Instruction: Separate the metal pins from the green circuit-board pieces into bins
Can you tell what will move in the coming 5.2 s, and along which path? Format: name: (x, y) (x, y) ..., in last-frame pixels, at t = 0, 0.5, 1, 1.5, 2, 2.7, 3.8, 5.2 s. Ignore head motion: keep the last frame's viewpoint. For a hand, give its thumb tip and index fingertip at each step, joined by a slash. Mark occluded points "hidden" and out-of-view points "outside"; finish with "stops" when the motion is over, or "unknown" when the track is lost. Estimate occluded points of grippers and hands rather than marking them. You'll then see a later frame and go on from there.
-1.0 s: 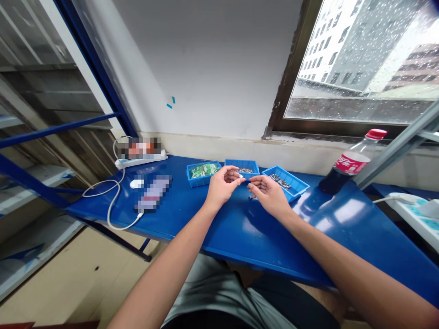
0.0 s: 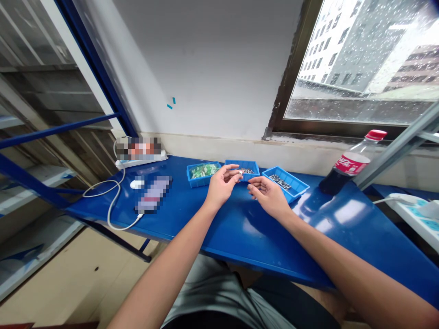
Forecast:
small metal pin piece: (241, 176) (246, 184) (249, 186) hidden hidden hidden hidden hidden
left hand: (241, 175)/(239, 167) (246, 186)/(245, 172) (246, 189)/(250, 178) (253, 201)/(261, 202) (247, 185)/(250, 181) (250, 185)/(252, 177) (247, 188)/(250, 186) (252, 186)/(252, 191)
right hand: (248, 185)/(249, 184) (248, 186)/(247, 182) (251, 186)/(249, 184) (273, 177)/(268, 176) (252, 187)/(249, 183) (253, 189)/(251, 185) stops

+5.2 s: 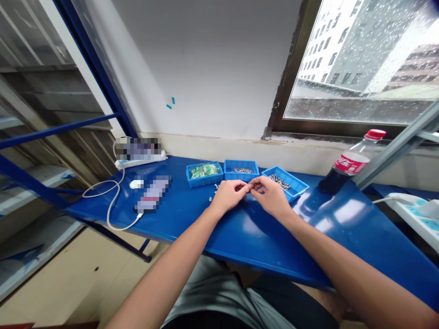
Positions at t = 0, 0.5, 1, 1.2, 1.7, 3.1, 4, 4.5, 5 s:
small metal pin piece: (249, 186) (247, 186) (248, 184) (246, 182) (243, 179) hidden hidden hidden hidden
left hand: (251, 186)/(251, 191) (246, 189)/(249, 184) (247, 185)/(246, 177) (245, 185)/(245, 176) (243, 182)/(243, 172) (234, 180)/(237, 179) (244, 172)/(250, 183) (239, 167)/(247, 180) (244, 174)/(250, 184)
right hand: (252, 189)/(249, 187) (249, 187)/(249, 182) (250, 186)/(251, 177) (249, 187)/(248, 177) (248, 187)/(247, 177) (268, 178)/(270, 173) (239, 203)/(237, 195) (236, 204)/(231, 202) (247, 196)/(240, 199)

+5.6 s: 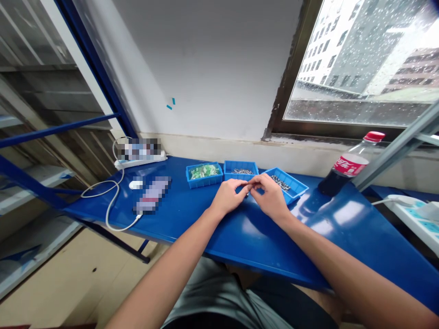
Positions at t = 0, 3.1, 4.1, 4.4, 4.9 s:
left hand: (251, 187)/(253, 185) (207, 262)/(212, 271) (243, 188)/(251, 180) (246, 187)/(250, 180) (244, 189)/(249, 185)

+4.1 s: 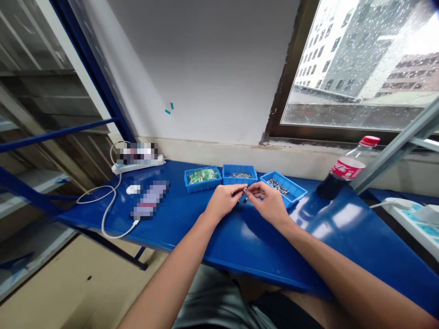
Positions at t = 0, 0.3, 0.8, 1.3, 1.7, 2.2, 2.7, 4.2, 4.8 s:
left hand: (242, 193)/(250, 184) (245, 192)/(249, 184) (243, 194)/(248, 190) (242, 194)/(245, 185) (248, 192)/(250, 193) (242, 196)/(246, 190) (242, 193)/(243, 184) (248, 206)/(253, 199) (243, 199)/(248, 191)
right hand: (246, 193)/(248, 192) (248, 193)/(246, 190) (249, 192)/(247, 190) (246, 195)/(246, 191) (249, 195)/(246, 192) (244, 194)/(246, 192) (246, 192)/(249, 186) (269, 182)/(267, 180) (248, 194)/(246, 192)

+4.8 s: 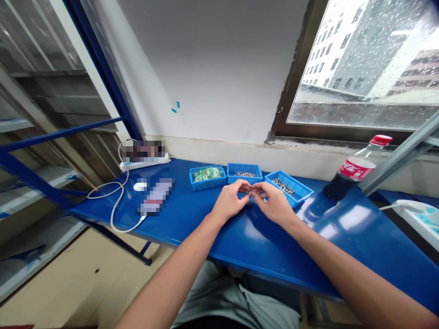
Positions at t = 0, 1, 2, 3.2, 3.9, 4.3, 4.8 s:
small metal pin piece: (250, 191) (251, 190) (252, 190) (248, 187) (244, 185) stops
left hand: (248, 197)/(253, 189) (252, 191)/(253, 194) (251, 192)/(253, 195) (247, 190)/(247, 186) (248, 186)/(239, 177) (245, 184)/(239, 174) (248, 188)/(240, 172)

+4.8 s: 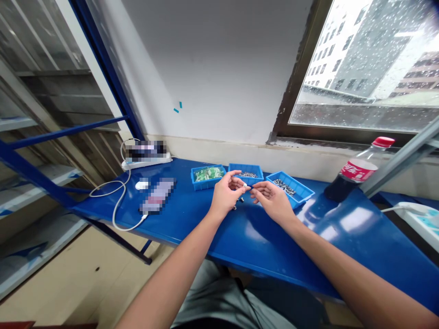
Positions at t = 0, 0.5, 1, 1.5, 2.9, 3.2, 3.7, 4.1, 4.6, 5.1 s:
small metal pin piece: (246, 186) (251, 186) (255, 187) (263, 183) hidden hidden hidden hidden hidden hidden
left hand: (249, 188)/(242, 172) (250, 190)/(252, 176) (252, 193)/(255, 175) (243, 189)/(244, 187) (253, 193)/(253, 182) (252, 193)/(254, 193) (248, 195)/(253, 192) (252, 191)/(253, 193) (249, 194)/(254, 191) (249, 192)/(252, 183)
right hand: (252, 190)/(254, 189) (252, 191)/(251, 185) (253, 191)/(257, 186) (262, 186)/(263, 180) (256, 195)/(253, 189) (254, 195)/(251, 192) (251, 193)/(253, 192) stops

